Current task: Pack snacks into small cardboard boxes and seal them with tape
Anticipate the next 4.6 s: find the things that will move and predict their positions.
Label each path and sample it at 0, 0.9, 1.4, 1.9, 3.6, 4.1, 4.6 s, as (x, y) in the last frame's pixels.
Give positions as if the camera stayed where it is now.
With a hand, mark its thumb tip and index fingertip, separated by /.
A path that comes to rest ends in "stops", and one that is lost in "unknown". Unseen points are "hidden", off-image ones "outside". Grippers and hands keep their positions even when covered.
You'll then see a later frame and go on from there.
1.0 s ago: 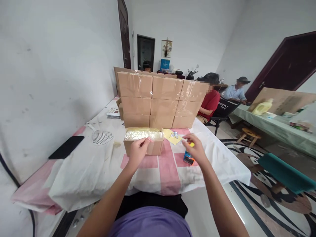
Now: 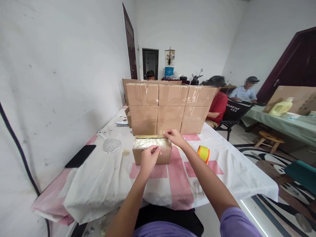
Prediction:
small cardboard box: (152, 149) (152, 149) (152, 149) (153, 150) (155, 155) (236, 123) (222, 129)
left hand: (160, 147)/(161, 151) (160, 146)/(159, 150) (160, 143)/(162, 144) (160, 144)/(158, 137) unknown
right hand: (162, 134)/(165, 139) (160, 133)/(163, 137) (161, 130)/(163, 134) (161, 132)/(162, 136) (152, 186)/(169, 155) (219, 144)/(244, 135) (217, 140)/(230, 135)

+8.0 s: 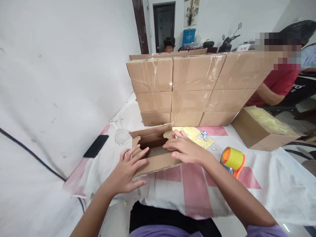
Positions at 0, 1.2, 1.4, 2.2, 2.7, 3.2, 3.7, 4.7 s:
small cardboard box: (156, 151) (178, 160) (179, 158) (176, 156) stops
white Super Meal snack packet: hidden (160, 129) (160, 129) (162, 128) (179, 138) (185, 159) (180, 159) hidden
left hand: (146, 178)/(148, 165) (141, 165)/(146, 160) (148, 151)/(146, 157) (154, 126)/(154, 127) (160, 127)/(160, 129) (177, 162)/(184, 161) (140, 174)/(141, 144) (176, 168)/(177, 151)
right hand: (168, 157)/(163, 151) (208, 156)/(210, 157) (211, 156)/(213, 157) (226, 151)/(224, 142) (216, 142)/(217, 130) (215, 150)/(211, 137) (217, 159)/(196, 155) (200, 154)/(193, 148)

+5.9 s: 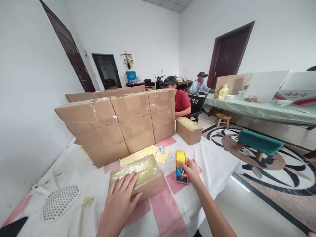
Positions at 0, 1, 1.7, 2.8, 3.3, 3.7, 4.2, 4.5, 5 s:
orange and blue tape dispenser: (182, 167) (177, 188) (190, 180) hidden (197, 188) (185, 220) (181, 171) (177, 164) (177, 164)
strip of clear tape: hidden hidden (187, 223) outside outside (150, 229) (116, 213) (131, 200) (134, 182)
left hand: (136, 189)/(138, 174) (164, 203)/(165, 193) (187, 219)/(186, 228) (187, 229)/outside (177, 229)/outside outside (114, 225)/(114, 216) (128, 199)/(130, 193) (132, 198)/(131, 185)
right hand: (179, 161)/(178, 161) (180, 178)/(173, 179) (197, 175)/(189, 180) unknown

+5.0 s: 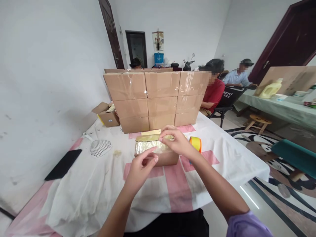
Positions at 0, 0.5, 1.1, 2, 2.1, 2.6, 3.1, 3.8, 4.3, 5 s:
small cardboard box: (157, 149) (157, 149) (156, 149) (150, 146) (150, 147) (149, 148) (147, 150) (145, 150) (146, 149) (140, 150)
strip of clear tape: (159, 146) (145, 134) (142, 142) hidden hidden hidden hidden hidden hidden hidden
small white sticker: hidden hidden hidden hidden hidden (176, 128) (170, 152) (168, 156) (168, 153) hidden
left hand: (155, 157)/(154, 149) (127, 154)/(124, 145) (141, 158)/(141, 149) (134, 159)/(134, 148) (134, 159)/(134, 148) (133, 159)/(133, 148) (129, 158)/(129, 148) (131, 158)/(129, 149) (131, 157)/(129, 148) (129, 155)/(124, 147)
right hand: (159, 136)/(160, 139) (147, 132)/(149, 136) (145, 134)/(147, 127) (180, 132)/(180, 132) (180, 132)/(180, 132) (177, 129)/(175, 128) (173, 152)/(169, 146) (169, 157)/(166, 157) (171, 158)/(167, 150) (165, 165)/(163, 152)

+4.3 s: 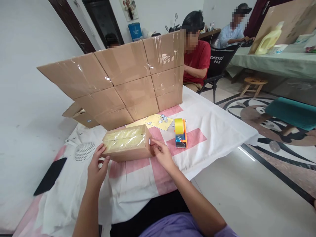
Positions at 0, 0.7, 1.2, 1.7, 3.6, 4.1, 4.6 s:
small cardboard box: (127, 143) (122, 145) (124, 143) (175, 100) (199, 96) stops
small cardboard box: (81, 116) (81, 116) (81, 116) (81, 116) (77, 114) (61, 147) (126, 141)
small white sticker: (150, 142) hidden hidden hidden hidden (205, 103) (205, 103)
left hand: (110, 156)/(106, 147) (108, 154)/(103, 147) (99, 151)/(102, 143) (150, 88)/(149, 83) (66, 118)/(74, 118) (55, 152)/(61, 153) (115, 134)/(119, 134)
right hand: (154, 147)/(148, 139) (149, 155)/(145, 142) (143, 166)/(148, 131) unknown

